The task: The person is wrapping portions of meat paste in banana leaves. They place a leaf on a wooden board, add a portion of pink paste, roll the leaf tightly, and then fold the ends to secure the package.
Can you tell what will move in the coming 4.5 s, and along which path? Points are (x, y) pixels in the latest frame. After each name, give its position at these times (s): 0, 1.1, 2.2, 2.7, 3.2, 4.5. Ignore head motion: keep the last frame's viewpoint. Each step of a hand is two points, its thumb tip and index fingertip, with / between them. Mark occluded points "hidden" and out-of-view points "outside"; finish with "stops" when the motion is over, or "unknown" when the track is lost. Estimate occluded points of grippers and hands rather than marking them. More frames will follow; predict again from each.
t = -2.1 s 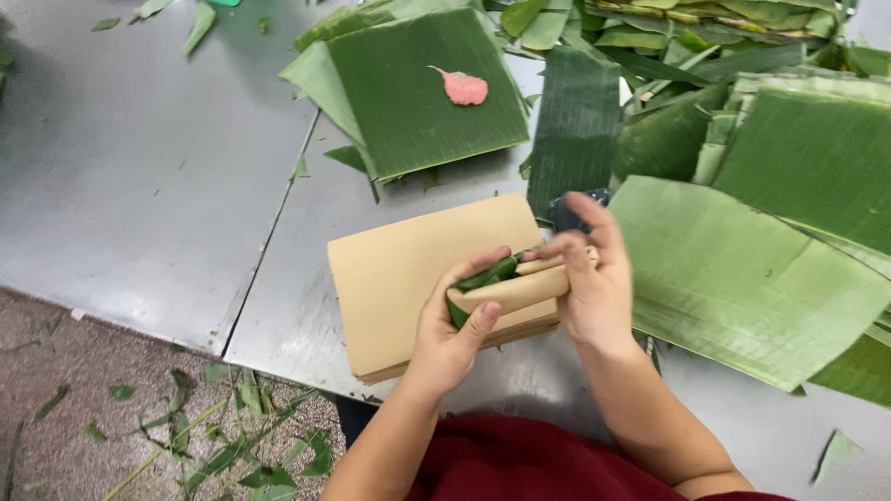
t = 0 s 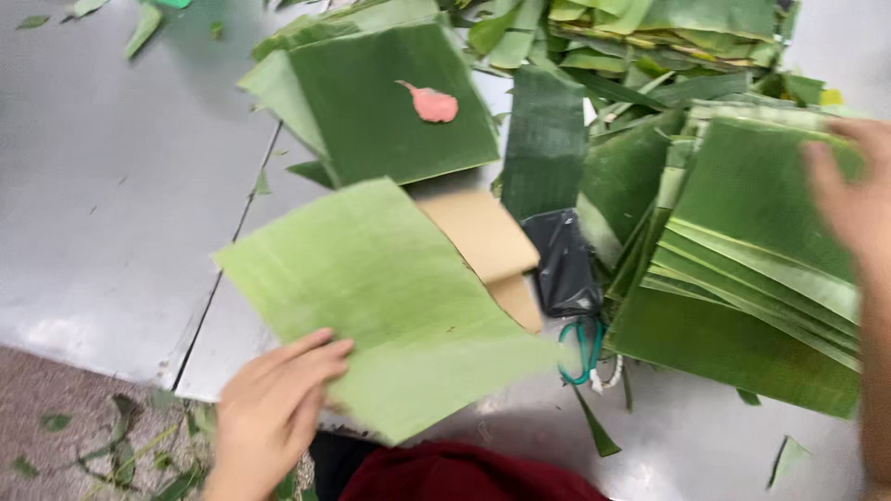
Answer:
banana leaf sheet: (383, 306) (349, 246) (280, 362) (289, 356) (263, 359) (265, 409)
dark banana leaf with pink paste: (394, 104) (427, 128) (395, 302) (402, 290) (402, 327) (386, 322)
brown paper sheet: (480, 237) (449, 225) (491, 236) (497, 252) (461, 245) (411, 350)
left hand: (323, 368)/(337, 354) (374, 300)/(378, 254) (386, 388)/(393, 364) (383, 388)/(394, 357) (363, 383)/(371, 359) (363, 391)/(363, 362)
right hand: (793, 164)/(803, 149) (547, 85)/(532, 75) (471, 355)/(475, 297) (481, 327)/(478, 300) (489, 382)/(467, 368) (469, 348)/(450, 331)

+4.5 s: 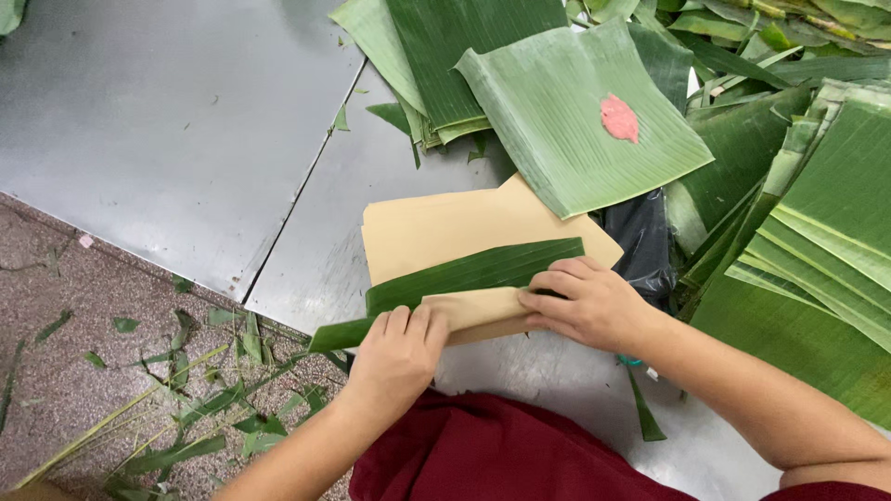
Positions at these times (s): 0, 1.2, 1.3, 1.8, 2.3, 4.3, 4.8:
banana leaf sheet: (338, 335) (313, 321) (314, 317) (314, 298) (485, 269) hidden hidden
brown paper sheet: (480, 306) (468, 268) (461, 269) (482, 249) (518, 303) hidden hidden
brown paper sheet: (418, 237) (418, 237) (418, 237) (418, 237) (418, 237) (458, 267) (466, 263)
left hand: (428, 337)/(432, 309) (397, 306)/(401, 284) (406, 294)/(395, 282) (401, 262)/(402, 248) (466, 278)/(479, 267) (488, 340)/(496, 306) (491, 322)/(506, 304)
right hand: (539, 314)/(523, 294) (519, 270)/(513, 232) (521, 266)/(511, 232) (565, 230)/(556, 184) (559, 294)/(573, 215) unknown

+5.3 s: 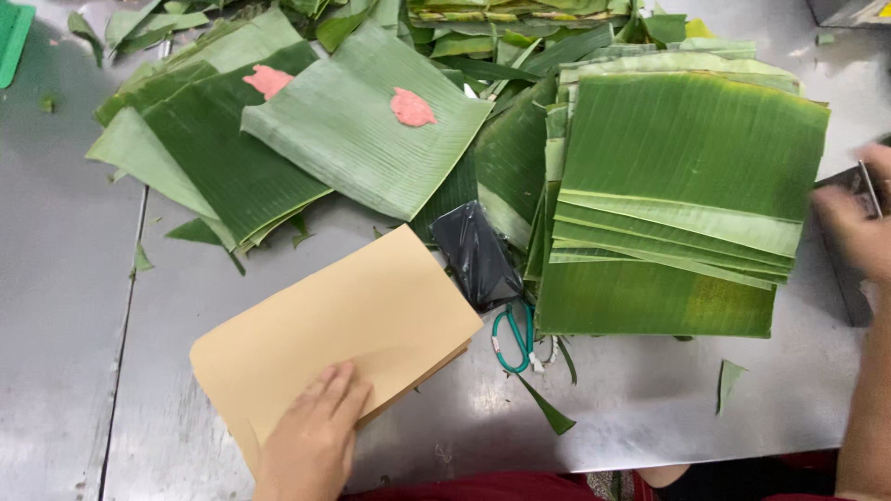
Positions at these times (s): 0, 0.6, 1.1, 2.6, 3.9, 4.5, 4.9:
yellow-edged banana leaf sheet: (689, 156) (496, 138) (308, 372) (284, 332) (336, 324) (167, 452) (148, 473)
pale banana leaf with pink paste: (369, 122) (369, 122) (369, 129) (286, 400) (344, 335) hidden hidden
brown paper sheet: (334, 341) (346, 339) (435, 286) (415, 275) (332, 361) (310, 332) (307, 353)
left hand: (345, 418)/(359, 382) (351, 437)/(364, 403) (322, 442)/(320, 396) (295, 463)/(297, 437) (261, 421)/(256, 407) (245, 402)/(235, 394) (244, 424)/(225, 405)
right hand: (768, 202)/(795, 160) (481, 292)/(451, 270) (430, 190)/(396, 164) (417, 432)/(392, 385) (386, 341)/(371, 322) (348, 323)/(341, 275) (355, 339)/(331, 308)

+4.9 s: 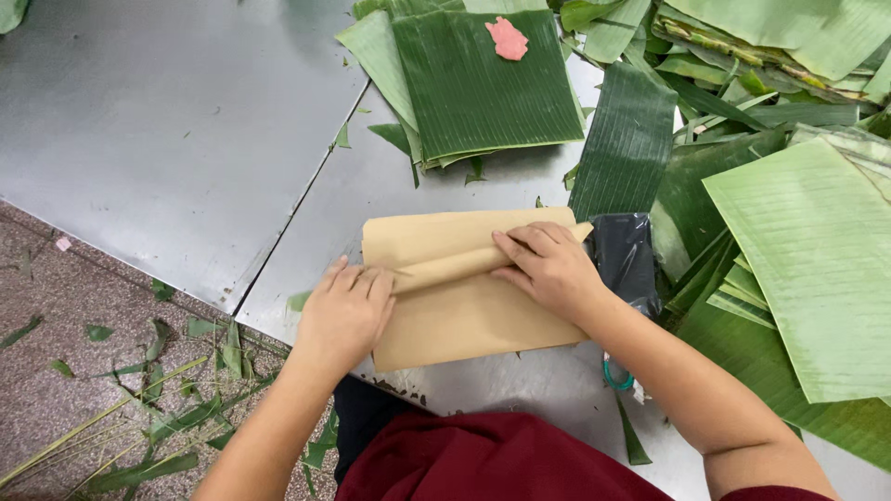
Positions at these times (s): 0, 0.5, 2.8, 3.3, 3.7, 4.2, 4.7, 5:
yellow-edged banana leaf sheet: (298, 301) (306, 265) hidden hidden hidden hidden hidden hidden
brown paper sheet: (448, 269) (447, 242) hidden hidden hidden hidden hidden hidden
banana leaf sheet: (810, 264) (810, 264) (810, 264) (810, 264) (810, 264) (837, 225) (528, 319) (477, 270)
brown paper sheet: (466, 320) (466, 320) (484, 264) (478, 256) (505, 267) (521, 271) (431, 258) (413, 253)
left hand: (393, 296)/(386, 274) (388, 252)/(377, 236) (479, 353)/(486, 300) (475, 335)/(487, 303) (462, 341)/(487, 315) (487, 341)/(508, 312) (509, 369)/(535, 352) (487, 340)/(502, 314)
right hand: (501, 274)/(498, 236) (497, 252)/(495, 203) unknown

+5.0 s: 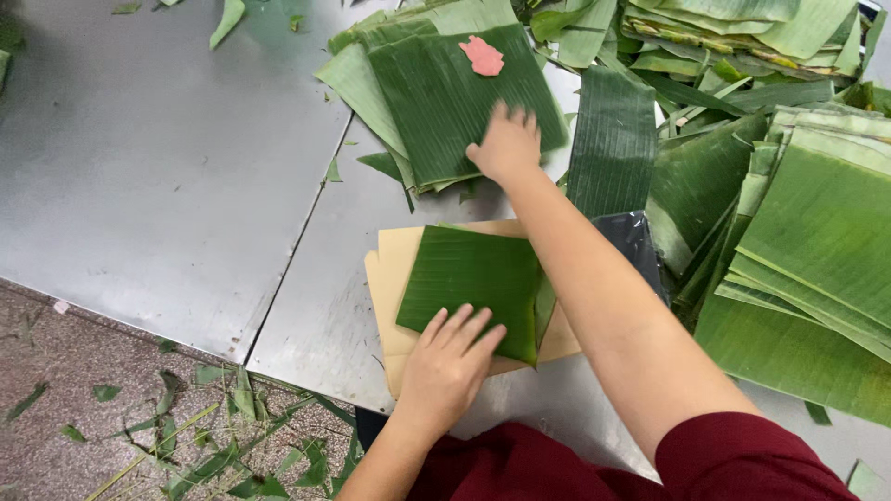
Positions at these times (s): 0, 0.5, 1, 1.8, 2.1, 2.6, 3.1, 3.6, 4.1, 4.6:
banana leaf sheet: (471, 285) (404, 271) (360, 261) (356, 248) (363, 241) (358, 256) (358, 255) (368, 271) (363, 339) hidden
dark banana leaf with pink paste: (459, 100) (510, 54) (483, 278) (476, 262) (481, 261) (483, 279) (487, 270) (503, 295) (563, 281) (524, 285)
brown paper sheet: (404, 278) (522, 284) (536, 260) (523, 267) (534, 256) (515, 291) (501, 298) (509, 287) (469, 315) (477, 328)
left hand: (485, 358)/(498, 330) (408, 354)/(417, 311) (393, 335)/(409, 323) (375, 332)/(394, 306) (383, 334)/(400, 299) (389, 364)/(417, 316) (406, 322)/(409, 310) (400, 344)/(409, 327) (454, 331)/(449, 320) (429, 347)/(415, 338)
right hand: (463, 135)/(487, 109) (572, 43)/(570, 24) (526, 357)/(518, 336) (502, 341)/(512, 310) (470, 319)/(470, 298) (554, 316)/(560, 284) (516, 338)/(518, 296) (543, 369)/(526, 331) (492, 352)/(484, 312) (530, 323)/(523, 306)

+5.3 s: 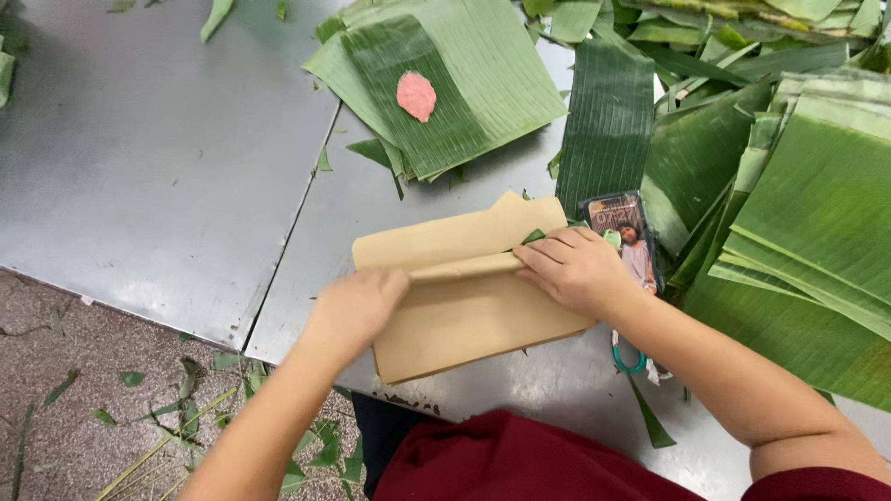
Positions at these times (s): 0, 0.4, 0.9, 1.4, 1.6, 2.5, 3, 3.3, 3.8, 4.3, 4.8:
brown paper sheet: (462, 267) (473, 269) (452, 255) (467, 256) (492, 285) (585, 309) hidden hidden hidden hidden hidden
banana leaf sheet: (821, 188) (821, 188) (821, 188) (821, 188) (821, 188) (821, 188) (821, 188) (821, 188) outside (605, 113) (438, 303)
brown paper sheet: (473, 320) (473, 320) (473, 320) (473, 320) (473, 320) (473, 320) (478, 269) (477, 266) (478, 271) (453, 282) (503, 247)
left hand: (386, 295)/(389, 284) (406, 300)/(397, 295) (401, 269)/(395, 261) (399, 250)/(394, 261) (411, 265)/(431, 277) (558, 329)/(570, 281) (492, 353)/(506, 300) (482, 343)/(484, 305) (484, 354)/(484, 321) (430, 381)/(460, 347) (430, 372)/(423, 333)
right hand: (521, 270)/(516, 246) (510, 267)/(519, 224) (519, 265)/(507, 239) (541, 231)/(542, 192) (536, 259)/(549, 203) (623, 299)/(603, 277) unknown

